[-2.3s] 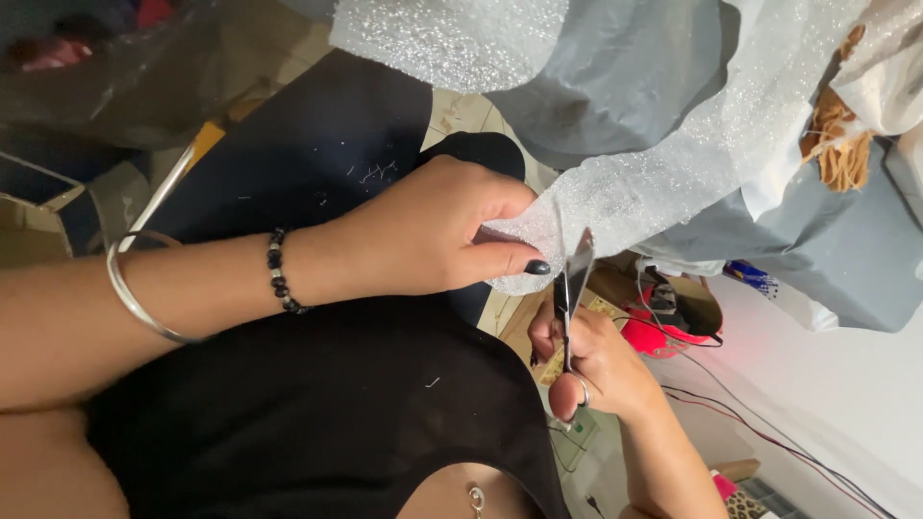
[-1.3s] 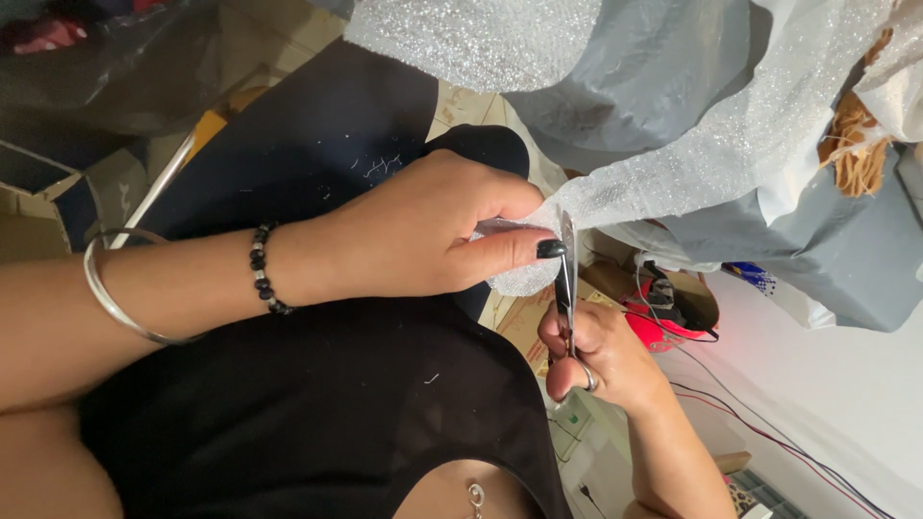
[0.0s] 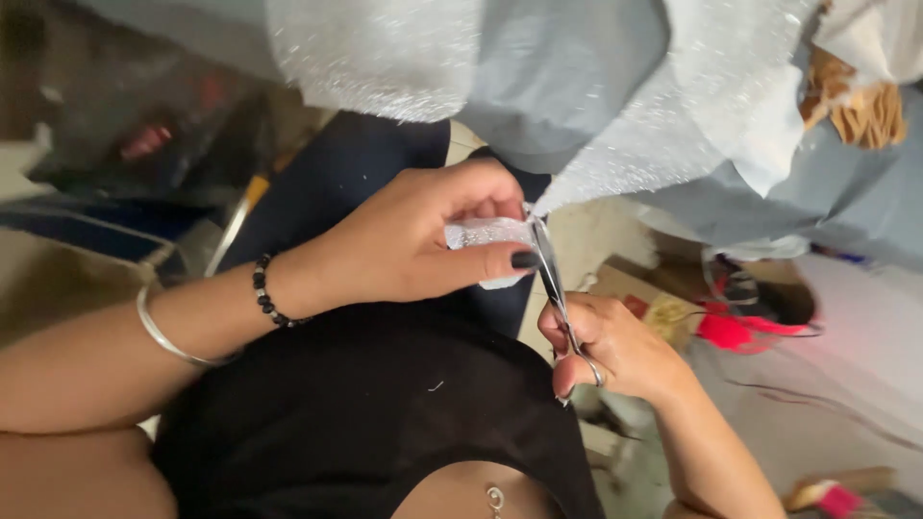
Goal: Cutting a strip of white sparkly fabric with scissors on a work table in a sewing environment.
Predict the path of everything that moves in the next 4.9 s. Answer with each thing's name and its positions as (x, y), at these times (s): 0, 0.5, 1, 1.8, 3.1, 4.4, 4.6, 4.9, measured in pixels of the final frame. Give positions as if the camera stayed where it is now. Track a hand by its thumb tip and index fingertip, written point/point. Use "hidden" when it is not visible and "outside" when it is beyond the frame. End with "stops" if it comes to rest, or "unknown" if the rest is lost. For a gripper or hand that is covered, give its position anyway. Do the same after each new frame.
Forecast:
metal scissors: (555, 293) (530, 296) (540, 306) (567, 341) (627, 382) (671, 401) (660, 396) (650, 377)
white sparkly fabric strip: (635, 151) (632, 181) (624, 186) (669, 221) (718, 300) (798, 343) (788, 331) (762, 297)
left hand: (526, 258)/(515, 228) (574, 225)/(569, 237) (588, 253)/(553, 276) (644, 288)/(610, 303) (715, 265)/(745, 267) (745, 404)/(779, 327) (749, 395)/(780, 309) (707, 360)/(735, 298)
right hand: (569, 379)/(565, 344) (529, 383)/(515, 343) (523, 392)/(512, 340) (566, 403)/(524, 355) (590, 457)/(579, 398) (676, 494)/(593, 400) (664, 488)/(584, 394) (628, 463)/(582, 389)

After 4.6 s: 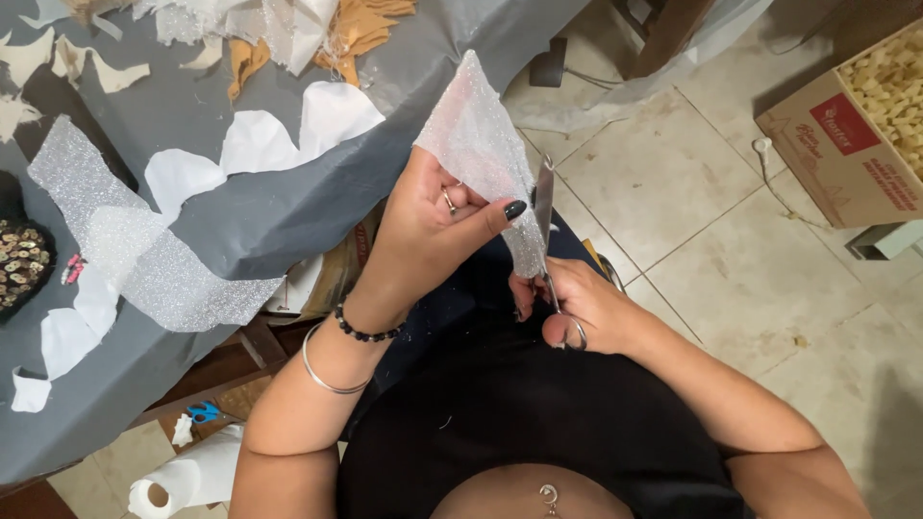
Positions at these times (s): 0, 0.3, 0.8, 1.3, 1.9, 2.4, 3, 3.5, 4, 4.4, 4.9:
metal scissors: (545, 257) (541, 249) (536, 246) (530, 247) (529, 249) (527, 242) (529, 246) (527, 242) (531, 247) (532, 252) (524, 247)
white sparkly fabric strip: (477, 144) (472, 139) (461, 146) (452, 151) (444, 156) (453, 173) (452, 175) (449, 175) (434, 172) (397, 178) (380, 199)
left hand: (511, 206)/(480, 131) (511, 206)/(472, 157) (510, 205)/(468, 172) (499, 208)/(460, 183) (497, 214)/(459, 188) (498, 238)/(480, 222) (500, 240)/(470, 210) (492, 243)/(468, 213) (462, 241)/(455, 163) (421, 223)/(414, 181) (399, 242)/(380, 234)
right hand: (564, 327)/(532, 307) (553, 332)/(532, 304) (543, 330)/(534, 306) (529, 325)/(533, 308) (532, 334)/(530, 306) (538, 323)/(527, 297) (537, 341)/(523, 300) (529, 328)/(530, 299) (535, 324)/(544, 301) (534, 348)/(535, 309) (524, 340)/(534, 301)

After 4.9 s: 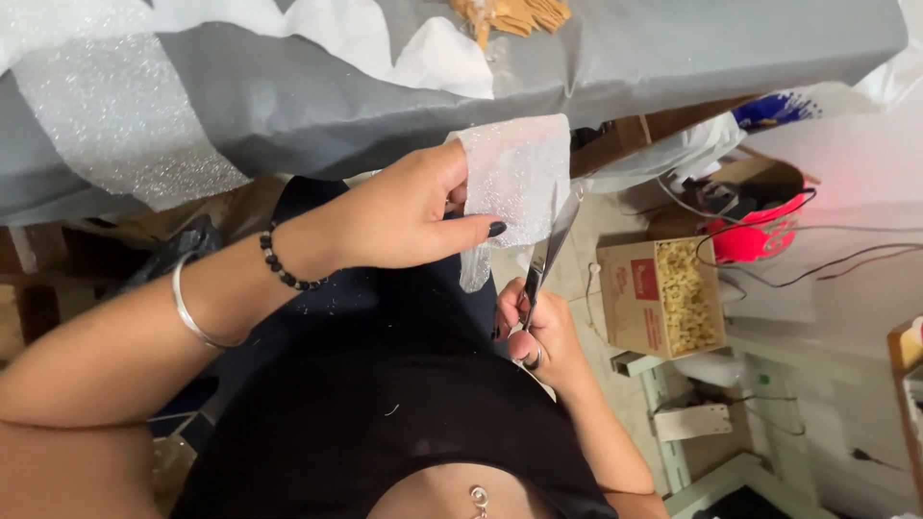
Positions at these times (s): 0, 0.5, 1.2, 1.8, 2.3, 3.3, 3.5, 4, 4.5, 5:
metal scissors: (537, 277) (533, 275) (527, 279) (528, 282) (519, 291) (514, 290) (516, 289) (521, 291) (515, 292) (506, 291)
white sparkly fabric strip: (515, 180) (510, 184) (503, 180) (503, 186) (499, 192) (505, 195) (499, 193) (499, 195) (488, 200) (487, 201)
left hand: (509, 227)/(489, 210) (473, 228)/(441, 207) (461, 228)/(436, 200) (463, 238)/(441, 206) (448, 238)/(446, 203) (466, 252)/(427, 213) (461, 250)/(460, 222) (458, 257)/(417, 209) (445, 260)/(410, 218) (447, 259)/(415, 222)
right hand: (519, 359)/(509, 326) (520, 370)/(506, 327) (515, 368)/(509, 334) (517, 368)/(505, 333) (518, 380)/(502, 338) (508, 364)/(499, 340) (510, 363)/(503, 341) (512, 367)/(516, 349) (516, 376)/(506, 347) (499, 369)/(496, 343)

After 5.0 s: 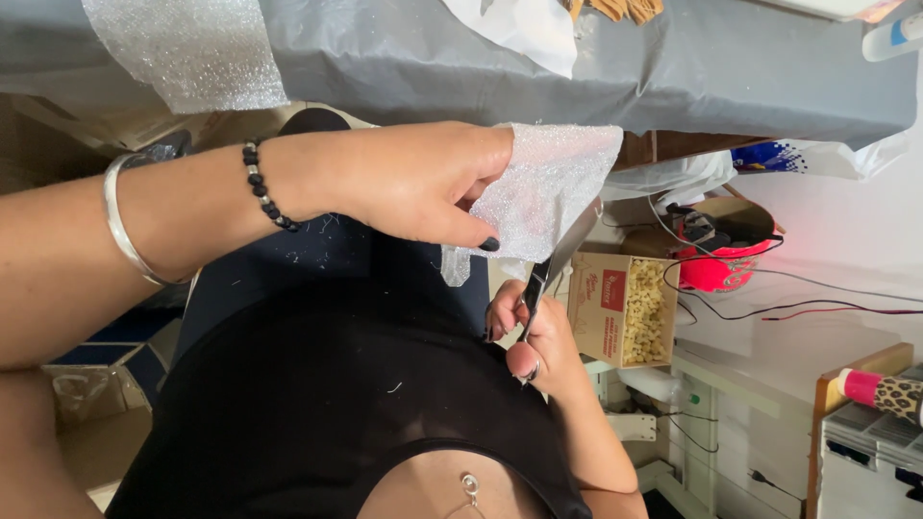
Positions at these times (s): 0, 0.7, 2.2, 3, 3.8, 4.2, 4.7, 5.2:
metal scissors: (538, 283) (541, 280) (509, 281) (502, 277) (498, 277) (493, 278) (495, 296) (581, 245)
white sparkly fabric strip: (548, 187) (522, 208) (462, 210) (459, 224) (452, 229) (456, 235) (453, 204) (482, 189)
left hand: (489, 239)/(468, 193) (462, 245)/(455, 202) (464, 238)/(439, 188) (451, 267)/(460, 228) (437, 270)/(462, 251) (447, 274)/(469, 241) (458, 252)/(488, 215) (463, 183)/(482, 228)
right hand: (528, 360)/(511, 332) (534, 367)/(520, 337) (518, 366)/(520, 344) (512, 365)/(513, 338) (509, 369)/(509, 340) (511, 365)/(504, 336) (502, 386)/(502, 339) (545, 324)/(526, 294)

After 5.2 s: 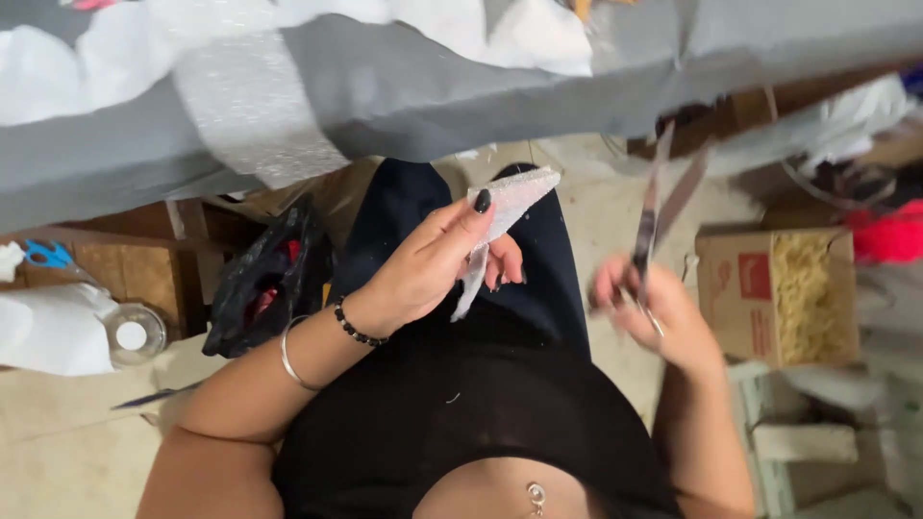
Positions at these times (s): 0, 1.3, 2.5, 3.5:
metal scissors: (646, 238) (666, 207) (584, 272) (585, 268)
white sparkly fabric strip: (509, 205) (551, 200) (603, 184) (612, 178)
left hand: (488, 202)/(518, 241) (541, 228)/(547, 180) (596, 219)/(602, 149) (606, 217)/(615, 144)
right hand: (612, 327)/(596, 297) (601, 289)/(595, 254) (571, 353)/(558, 306) (552, 331)/(564, 300)

